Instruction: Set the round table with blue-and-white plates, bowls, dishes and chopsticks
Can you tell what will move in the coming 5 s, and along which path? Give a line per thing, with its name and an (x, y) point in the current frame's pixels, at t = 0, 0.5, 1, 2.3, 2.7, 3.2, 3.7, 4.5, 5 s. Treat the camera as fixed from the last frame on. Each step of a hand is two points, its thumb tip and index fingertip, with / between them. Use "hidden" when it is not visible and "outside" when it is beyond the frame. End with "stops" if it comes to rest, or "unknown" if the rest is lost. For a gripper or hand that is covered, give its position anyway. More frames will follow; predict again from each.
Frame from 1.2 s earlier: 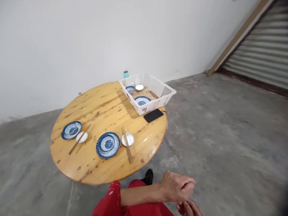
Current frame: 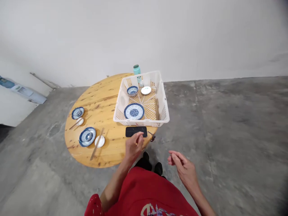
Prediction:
left hand: (141, 137)/(144, 135) (130, 105)/(133, 108) (137, 97)/(138, 100) unknown
right hand: (172, 153)/(168, 154) (181, 128)/(180, 132) (154, 103)/(154, 105) (155, 111)/(155, 112) (155, 113)/(156, 114) (150, 99)/(151, 100) (149, 105)/(150, 105) (156, 109)/(155, 110) (154, 108)/(153, 107)

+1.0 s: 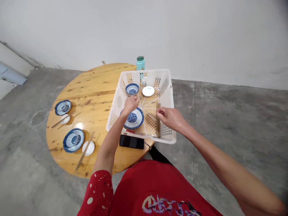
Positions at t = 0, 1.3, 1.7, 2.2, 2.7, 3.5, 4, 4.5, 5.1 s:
small white dish: (148, 91) (148, 91) (148, 91) (148, 91) (148, 91) (148, 91) (147, 93) (142, 87) (139, 93)
right hand: (159, 114)/(158, 116) (158, 123)/(157, 123) (158, 125)/(158, 125) (152, 105)/(153, 105) (150, 111)/(150, 110) (157, 116)/(155, 116) (154, 114)/(153, 112) stops

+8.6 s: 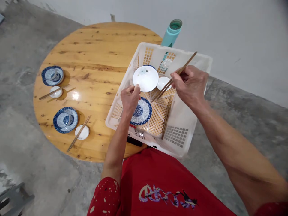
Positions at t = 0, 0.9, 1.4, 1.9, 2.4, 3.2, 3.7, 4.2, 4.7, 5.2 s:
small white dish: (146, 79) (146, 81) (156, 131) (130, 191) (87, 202) outside outside outside outside (15, 70)
pair of wooden chopsticks: (174, 77) (164, 85) (193, 141) (143, 189) (93, 199) (17, 184) (3, 153) outside outside (14, 78)
left hand: (138, 85)/(139, 96) (138, 88)/(139, 99) (138, 133)/(131, 147) (120, 195)/(118, 213) (79, 211)/(88, 207) outside outside outside outside (8, 67)/(17, 72)
right hand: (172, 75)/(170, 77) (159, 87)/(161, 90) (182, 132)/(179, 127) (137, 188)/(147, 183) (89, 195)/(101, 183) (8, 184)/(29, 178) outside/(8, 154) outside outside/(1, 95) (5, 75)/(15, 81)

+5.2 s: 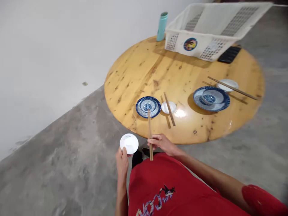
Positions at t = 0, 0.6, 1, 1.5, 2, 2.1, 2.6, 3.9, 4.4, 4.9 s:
small white dish: (129, 144) (135, 130) (145, 125) (185, 116) (235, 89) (252, 83) outside (194, 26) (182, 36) (183, 38)
pair of wooden chopsticks: (150, 136) (150, 133) (165, 125) (223, 113) (282, 84) outside outside (211, 30) (211, 29) (211, 28)
left hand: (127, 146)/(129, 148) (130, 130)/(132, 133) (144, 126)/(144, 129) (192, 115)/(185, 120) (244, 85)/(234, 92) (266, 78)/(251, 86) outside (198, 25)/(191, 27) (187, 35)/(180, 39) (193, 30)/(188, 35)
right hand: (147, 141)/(149, 145) (146, 137)/(148, 144) (160, 131)/(164, 137) (221, 121)/(224, 127) (279, 90)/(270, 102) outside outside (216, 32)/(216, 34) unknown

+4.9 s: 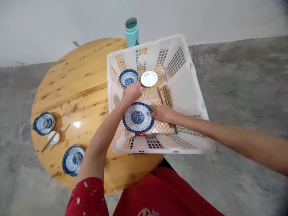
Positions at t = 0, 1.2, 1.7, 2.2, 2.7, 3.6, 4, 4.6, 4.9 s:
blue-and-white patterned plate: (138, 118) (149, 108) outside outside outside outside outside outside outside
left hand: (140, 88)/(139, 86) (123, 95)/(125, 99) outside/(108, 205) outside outside outside outside outside outside/(0, 97)
right hand: (150, 113)/(153, 113) (163, 102)/(169, 110) unknown

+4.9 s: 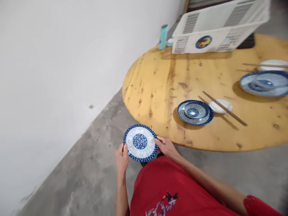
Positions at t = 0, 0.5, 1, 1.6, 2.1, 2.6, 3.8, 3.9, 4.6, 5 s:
blue-and-white patterned plate: (140, 143) (134, 117) (136, 97) (144, 93) (143, 92) (143, 93) (144, 93) stops
left hand: (127, 144)/(126, 153) (123, 114)/(120, 118) (129, 93)/(126, 95) (140, 87)/(136, 88) (140, 86)/(137, 88) (140, 87)/(136, 88) (141, 87)/(138, 88) stops
right hand: (153, 139)/(157, 145) (143, 119)/(143, 125) (141, 102)/(140, 105) (145, 100)/(143, 101) (146, 99)/(144, 101) (145, 100)/(143, 101) (145, 99)/(144, 101) (145, 100)/(144, 102) (147, 99)/(144, 99) (148, 98)/(145, 100)

